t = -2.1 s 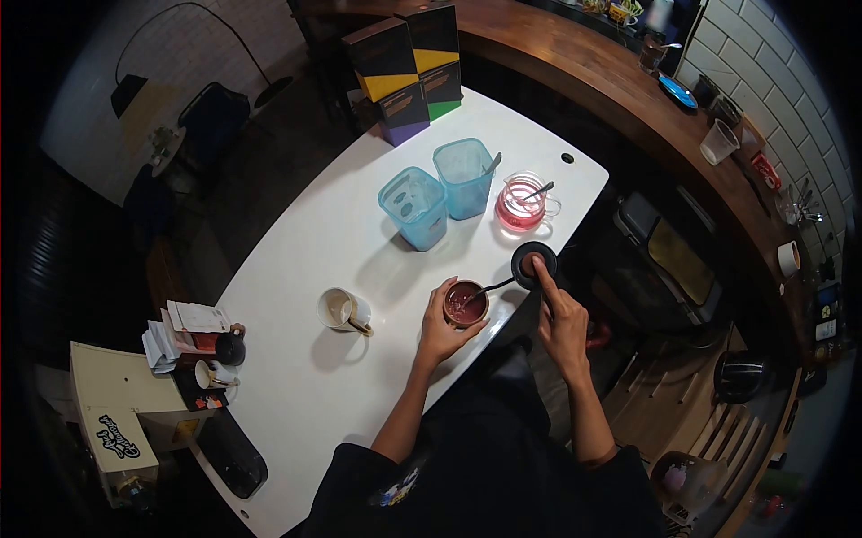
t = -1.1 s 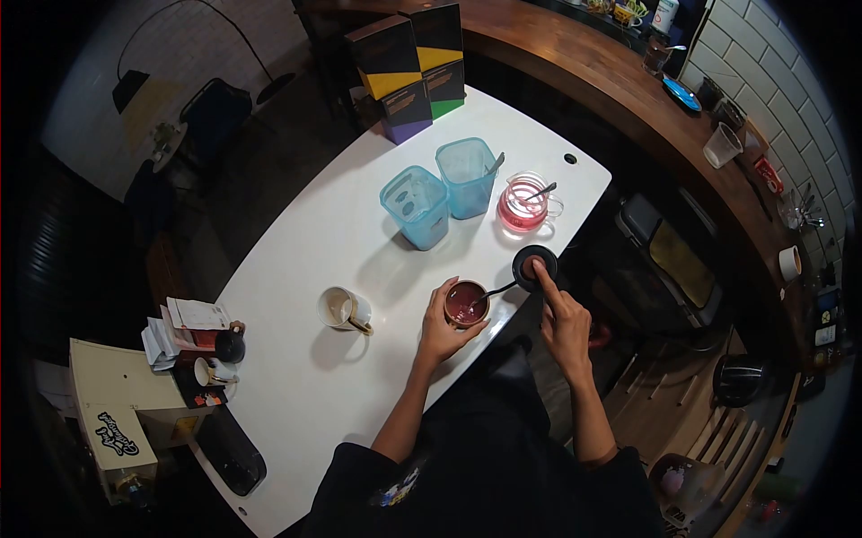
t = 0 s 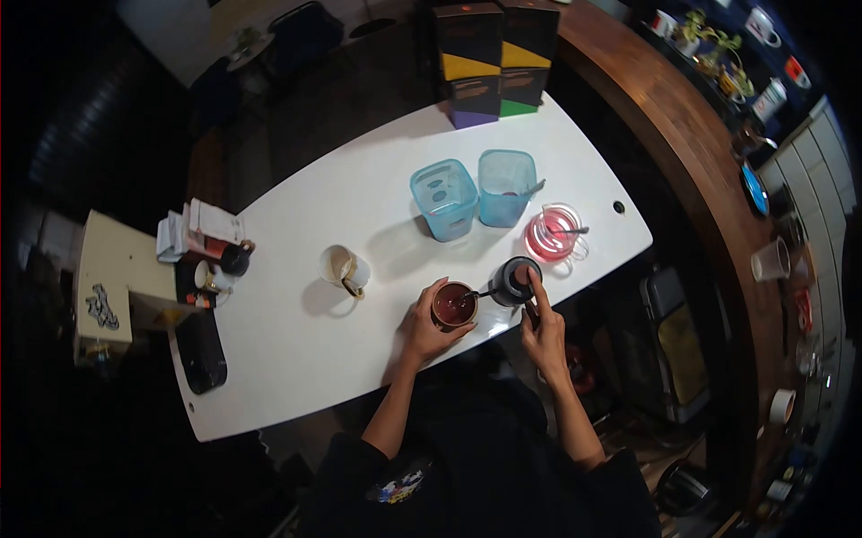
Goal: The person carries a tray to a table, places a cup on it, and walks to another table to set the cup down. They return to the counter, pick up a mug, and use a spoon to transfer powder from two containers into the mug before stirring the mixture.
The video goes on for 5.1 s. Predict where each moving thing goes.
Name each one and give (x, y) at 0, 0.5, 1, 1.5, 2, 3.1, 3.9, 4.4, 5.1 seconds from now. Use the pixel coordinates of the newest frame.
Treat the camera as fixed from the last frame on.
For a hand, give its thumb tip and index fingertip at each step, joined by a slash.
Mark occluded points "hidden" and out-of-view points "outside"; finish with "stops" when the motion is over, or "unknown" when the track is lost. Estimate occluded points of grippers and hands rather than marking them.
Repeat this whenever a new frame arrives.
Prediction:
black gooseneck kettle: (517, 281) (506, 256) (499, 248) stops
brown ceramic mug: (454, 305) (412, 310) stops
metal spoon: (568, 231) (568, 231) (568, 231) (568, 231) (568, 231) (568, 231) (563, 230) (560, 232) (585, 205)
left hand: (471, 323)/(444, 276) (436, 315)/(387, 289) (396, 373)/(367, 362) (388, 531)/(382, 523) outside (413, 448)/(415, 439) (443, 302)/(447, 298) (441, 303)/(446, 298) (393, 333)/(373, 326)
right hand: (526, 312)/(536, 265) (521, 282)/(520, 238) (511, 275)/(510, 228) (405, 389)/(391, 367) outside (471, 355)/(464, 360) (569, 213)/(585, 216) (571, 230)/(579, 234) (619, 193)/(611, 197)

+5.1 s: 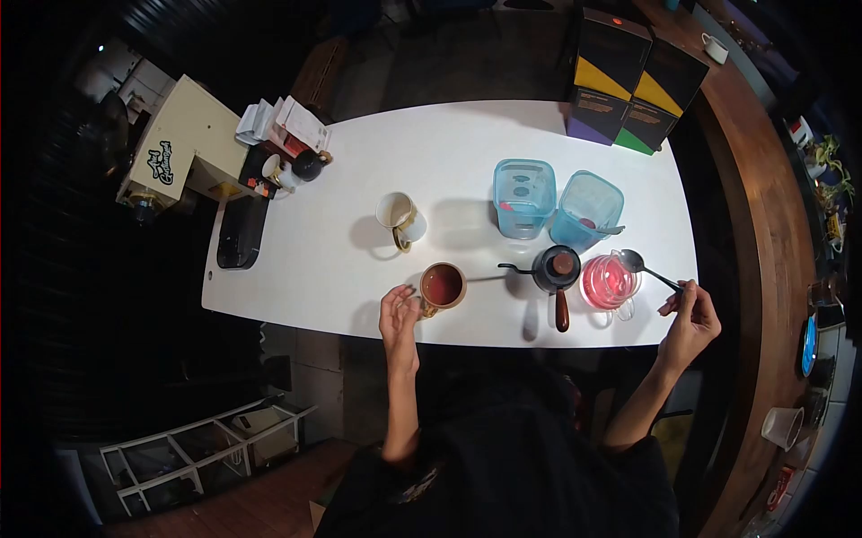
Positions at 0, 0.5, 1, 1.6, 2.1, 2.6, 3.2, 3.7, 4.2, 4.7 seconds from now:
metal spoon: (652, 272) (481, 286) (454, 292) (448, 294) (448, 293) (445, 293) (442, 296) (446, 296) stops
left hand: (416, 298)/(403, 282) (465, 298)/(423, 264) (467, 298)/(426, 268) unknown
right hand: (688, 279)/(679, 278) (516, 280)/(507, 278) (474, 295)/(468, 287) (467, 291)/(464, 283) (467, 292)/(462, 284) (464, 291)/(459, 284) (460, 299)/(455, 293) (464, 299)/(457, 292) stops

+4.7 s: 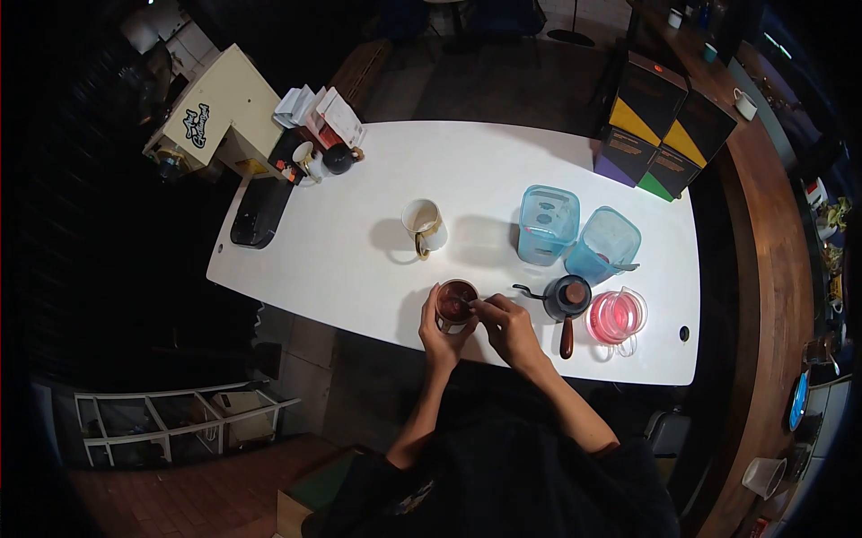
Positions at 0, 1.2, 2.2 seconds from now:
metal spoon: (465, 303) (646, 333) (627, 324)
right hand: (482, 312)/(472, 299) (667, 351)/(660, 347) (646, 328)/(644, 326)

